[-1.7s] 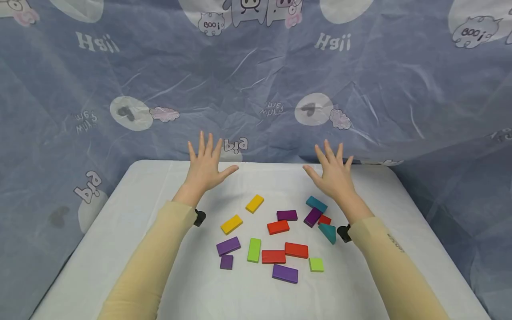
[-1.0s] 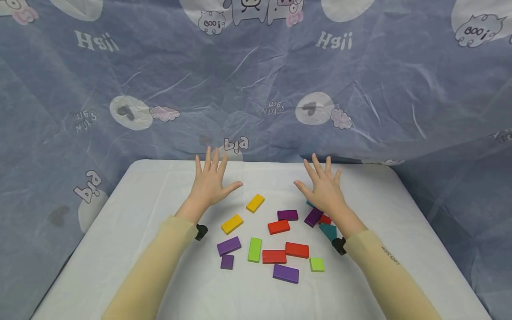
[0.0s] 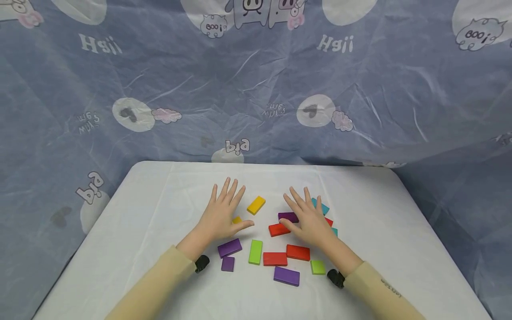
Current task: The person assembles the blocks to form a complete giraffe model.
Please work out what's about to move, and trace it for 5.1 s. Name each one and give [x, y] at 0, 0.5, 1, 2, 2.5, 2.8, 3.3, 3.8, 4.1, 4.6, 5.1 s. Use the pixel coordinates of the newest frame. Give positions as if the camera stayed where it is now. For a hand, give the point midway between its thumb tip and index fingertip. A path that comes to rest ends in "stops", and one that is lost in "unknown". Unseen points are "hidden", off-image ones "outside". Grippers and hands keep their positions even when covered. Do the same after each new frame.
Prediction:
lime green rectangular block: [256, 252] [256, 252] [257, 251] [264, 239] stops
red rectangular block: [278, 230] [278, 230] [278, 229] [280, 229] [280, 228] [283, 229] [289, 243] stops
left hand: [255, 204] [265, 227] [264, 246] [264, 241] [270, 244] stops
right hand: [288, 209] [285, 227] [287, 233] [288, 230] [288, 231] [290, 231] [297, 245] stops

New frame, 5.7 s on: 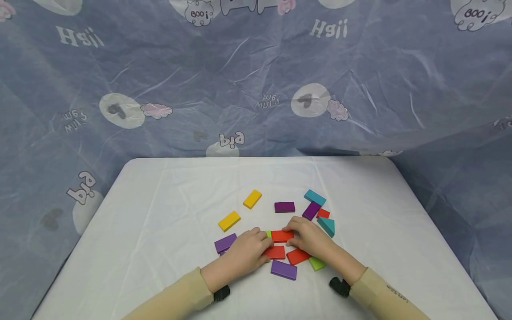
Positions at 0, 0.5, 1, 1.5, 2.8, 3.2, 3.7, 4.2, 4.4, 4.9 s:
red rectangular block: [274, 252] [260, 253] [261, 249] stops
red rectangular block: [298, 256] [298, 256] [298, 256] [298, 256] [300, 256] [289, 249] [284, 249] stops
left hand: [277, 253] [262, 255] [266, 249] [270, 244] stops
right hand: [290, 238] [289, 238] [290, 238] [290, 239] [308, 257] [298, 252] [293, 252] [292, 244] stops

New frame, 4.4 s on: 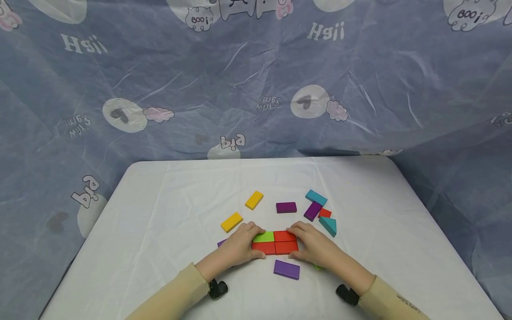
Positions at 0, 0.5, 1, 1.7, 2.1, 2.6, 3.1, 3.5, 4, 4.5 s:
right hand: [293, 244] [293, 243] [293, 243] [293, 243] [295, 272] [299, 276] [298, 283] [300, 281] stops

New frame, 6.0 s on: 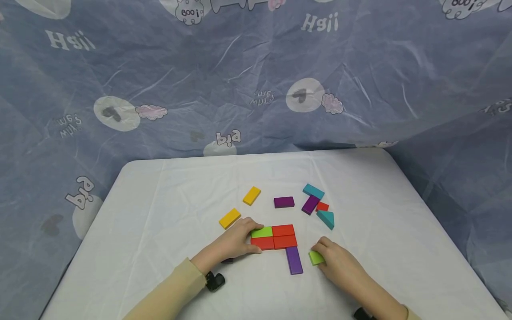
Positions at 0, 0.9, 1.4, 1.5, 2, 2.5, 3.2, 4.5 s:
lime green square block: [316, 257] [301, 294] [295, 284] [294, 283] [294, 282] [295, 282] [297, 281] [299, 282]
right hand: [322, 260] [307, 298] [299, 292] [299, 291] [299, 289] [294, 287] stops

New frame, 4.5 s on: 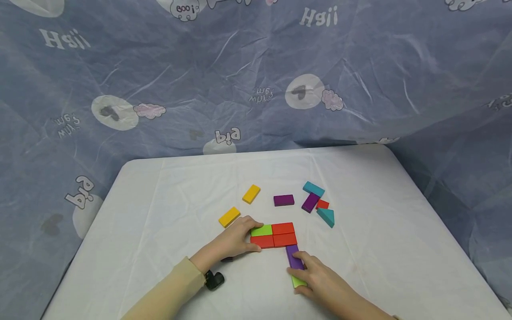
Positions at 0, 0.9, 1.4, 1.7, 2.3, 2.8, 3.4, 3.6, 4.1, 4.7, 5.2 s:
yellow rectangular block: [230, 217] [230, 217] [230, 217] [230, 217] [230, 217] [230, 217] [230, 217] [230, 215] [231, 215] [235, 216] [253, 259]
left hand: [269, 238] [269, 238] [269, 238] [269, 238] [269, 238] [269, 237] [237, 209] [238, 215] [237, 215] [243, 217] [260, 262]
right hand: [296, 284] [297, 278] [298, 271] [302, 249] [296, 249] stops

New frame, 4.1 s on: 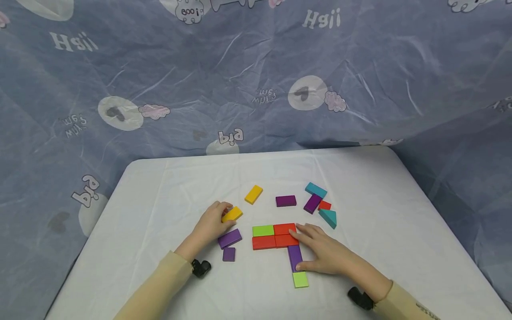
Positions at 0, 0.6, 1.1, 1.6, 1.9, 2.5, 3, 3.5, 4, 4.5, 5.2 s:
yellow rectangular block: [233, 215] [237, 215] [254, 259] [256, 272] [255, 269] [258, 267] [258, 262] stops
left hand: [240, 216] [245, 217] [261, 261] [263, 276] [264, 271] [263, 270] [263, 268] [265, 266] [265, 265] [248, 251] [244, 257]

